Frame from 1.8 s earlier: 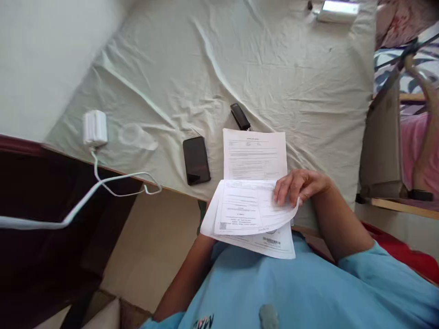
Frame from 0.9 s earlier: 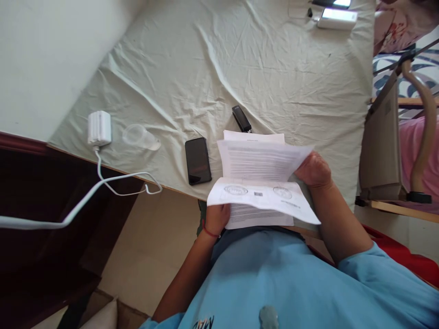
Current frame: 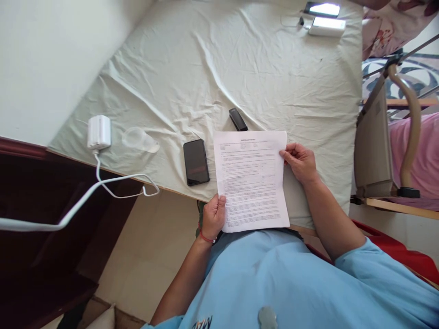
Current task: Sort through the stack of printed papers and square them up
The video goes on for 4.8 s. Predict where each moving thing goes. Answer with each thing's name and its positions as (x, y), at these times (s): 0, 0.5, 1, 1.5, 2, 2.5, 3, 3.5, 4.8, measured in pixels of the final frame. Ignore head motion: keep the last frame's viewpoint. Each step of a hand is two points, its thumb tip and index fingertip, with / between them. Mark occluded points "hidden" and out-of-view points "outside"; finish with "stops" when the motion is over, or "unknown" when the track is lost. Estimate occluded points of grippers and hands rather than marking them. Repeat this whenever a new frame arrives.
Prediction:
printed paper sheets: (252, 181) (253, 182) (236, 179) (243, 155) (262, 164) (258, 170) (257, 173) (261, 181) (270, 191)
left hand: (224, 196)/(231, 200) (225, 198)/(233, 196) (224, 194)/(232, 195) (234, 183)/(245, 172) (237, 181)/(243, 179) (233, 164)/(239, 165) (231, 167)/(237, 164) (239, 171)/(247, 170) (250, 167)/(255, 170)
right hand: (280, 151)/(283, 153) (281, 151)/(282, 153) (284, 147)/(274, 151) (287, 148)/(272, 151) (285, 155)/(281, 156) (280, 156)/(275, 154) (283, 167)/(281, 165) (292, 160)/(292, 152) (245, 145)/(239, 148)

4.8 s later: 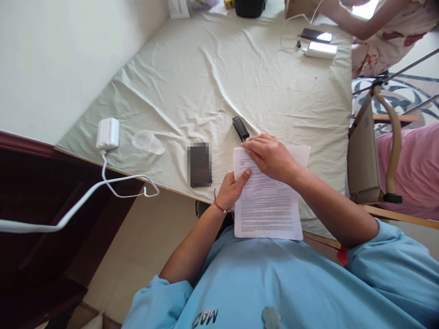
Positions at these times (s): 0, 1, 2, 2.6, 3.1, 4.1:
printed paper sheets: (269, 193) (269, 192) (270, 190) (278, 193) (277, 179) (273, 174)
left hand: (251, 170)/(255, 174) (252, 170)/(255, 173) (254, 170)/(256, 172) (255, 177)/(260, 178) (251, 167)/(257, 167) (255, 167)/(258, 165)
right hand: (247, 150)/(242, 153) (246, 147)/(239, 149) (246, 145)/(243, 151) (252, 147)/(255, 154) (252, 139)/(251, 141) (252, 136)/(242, 136)

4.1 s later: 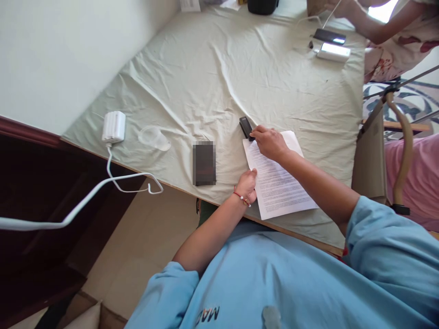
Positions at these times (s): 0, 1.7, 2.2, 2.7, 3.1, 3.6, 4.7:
printed paper sheets: (278, 177) (265, 189) (258, 186) (266, 176) (262, 175) (269, 162) (265, 169)
black stapler: (247, 129) (248, 119) stops
left hand: (260, 169)/(263, 167) (244, 177)/(248, 183) (234, 181)/(240, 184) (235, 178)/(243, 177) (234, 176)/(238, 177) (243, 180)/(243, 179) (239, 183)/(239, 185)

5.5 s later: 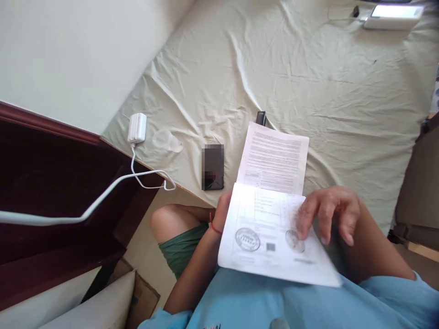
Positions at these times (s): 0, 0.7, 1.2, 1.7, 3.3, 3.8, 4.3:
printed paper sheets: (274, 206) (280, 180) (278, 179) (273, 205) (272, 209) (274, 181) (279, 183)
right hand: (356, 242)/(334, 240) (311, 151)/(318, 154) (314, 150)/(323, 151) (350, 246)/(344, 246) (341, 248)/(335, 243) (306, 150)/(309, 151) unknown

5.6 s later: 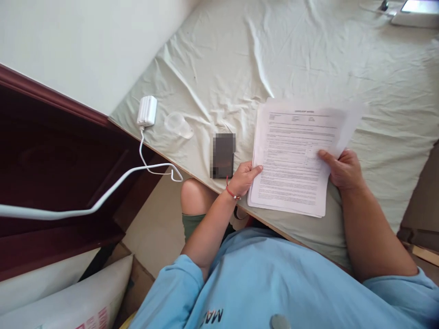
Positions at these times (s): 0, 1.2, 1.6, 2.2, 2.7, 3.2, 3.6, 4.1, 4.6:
printed paper sheets: (296, 157) (307, 153) (309, 152) (301, 154) (317, 142) (341, 141) (346, 136) (337, 140) (304, 153)
stack of printed papers: hidden (255, 166) (253, 165) (251, 158) (262, 160) (279, 164) (278, 164) (269, 166) (257, 163)
left hand: (267, 166)/(269, 165) (257, 163)/(244, 145) (257, 164)/(258, 162) (261, 166)/(258, 169) (256, 163)/(258, 158) (264, 170)/(256, 159) (265, 170)/(262, 161) (262, 171)/(263, 170) (261, 167)/(261, 165)
right hand: (317, 153)/(319, 144) (326, 147)/(329, 138) (329, 146)/(331, 139) (324, 148)/(325, 138) (339, 140)/(347, 135) (353, 140)/(358, 135) (356, 139)/(360, 134) (351, 141)/(358, 135) (327, 147)/(339, 141)

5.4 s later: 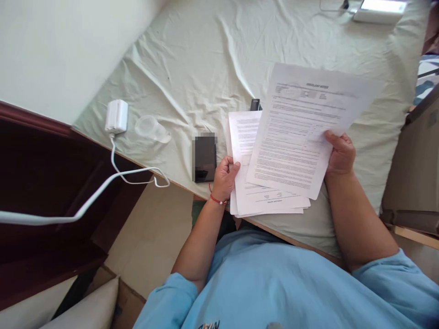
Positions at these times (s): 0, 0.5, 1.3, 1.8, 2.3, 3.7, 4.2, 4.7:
printed paper sheets: (302, 131) (291, 147) (318, 136) (300, 146) (289, 150) (288, 150) (300, 136) (305, 141)
stack of printed papers: (247, 164) (243, 163) (265, 165) (250, 165) (242, 165) hidden (243, 171) (247, 167)
left hand: (240, 163)/(234, 166) (246, 167)/(244, 165) (245, 167)/(245, 164) (244, 167)/(240, 155) (245, 167)/(237, 152) unknown
right hand: (324, 133)/(334, 123) (319, 133)/(325, 129) (328, 130)/(331, 131) (320, 134)/(319, 128) (313, 135)/(314, 132) (307, 136)/(310, 132) (324, 133)/(330, 128) (325, 134)/(326, 128)

